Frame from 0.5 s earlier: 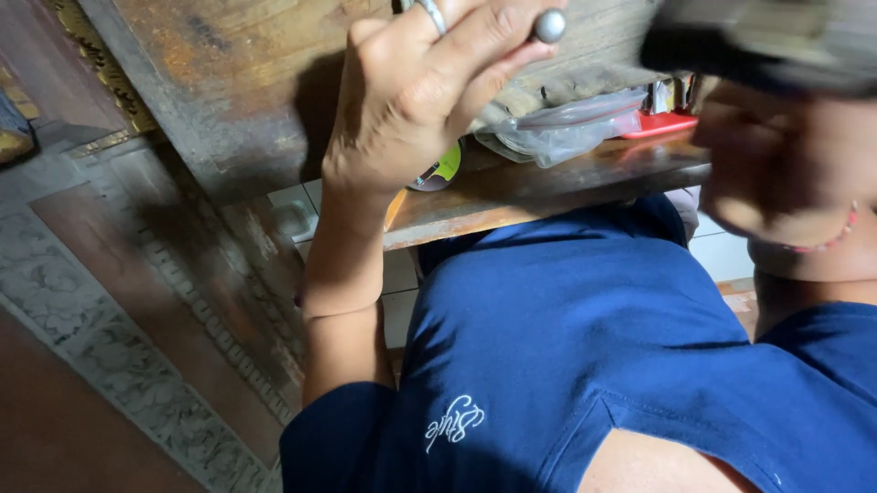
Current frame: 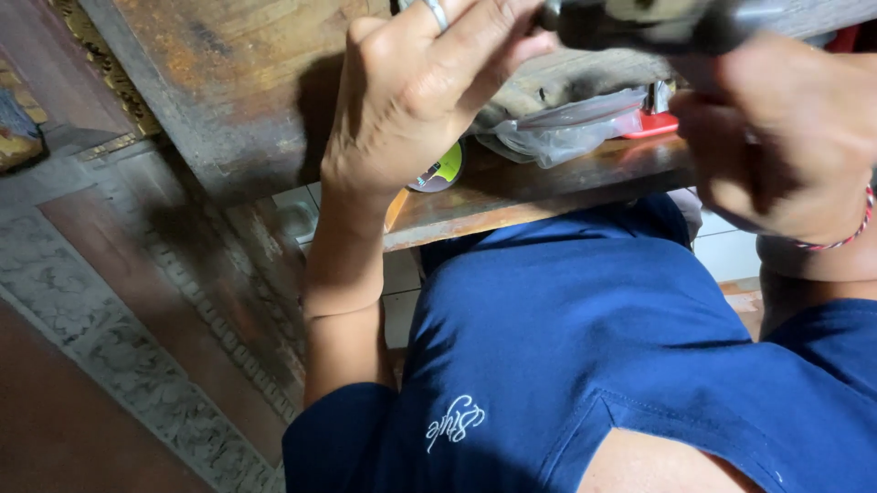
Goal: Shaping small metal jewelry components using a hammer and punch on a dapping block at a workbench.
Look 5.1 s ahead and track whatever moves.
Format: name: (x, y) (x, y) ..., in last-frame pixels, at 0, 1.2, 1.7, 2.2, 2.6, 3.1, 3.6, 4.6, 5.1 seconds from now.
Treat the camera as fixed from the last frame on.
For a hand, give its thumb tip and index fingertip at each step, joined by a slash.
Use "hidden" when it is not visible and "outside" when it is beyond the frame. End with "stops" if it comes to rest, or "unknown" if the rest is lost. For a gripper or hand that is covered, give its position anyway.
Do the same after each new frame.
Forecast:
ball-peen hammer with wooden handle: (678, 38) (669, 42) (661, 24) (667, 21) (807, 23) (820, 16) (833, 10) (640, 35) (634, 38)
steel dapping punch: (547, 16) (527, 8) (530, 5) (533, 3) (536, 1) outside (536, 8) hidden hidden
left hand: (544, 37)/outside (530, 19)/outside (558, 39)/outside (560, 31)/outside (542, 24)/outside (529, 27)/outside (536, 34)/outside (540, 43)/(523, 4) (540, 42)/outside
right hand: (711, 93)/(695, 102) (701, 84)/(678, 20) (723, 132)/(736, 120) (712, 75)/outside (813, 87)/(866, 65) (863, 62)/(802, 128) (825, 81)/(788, 143) (712, 100)/(691, 85) (718, 112)/(706, 107)

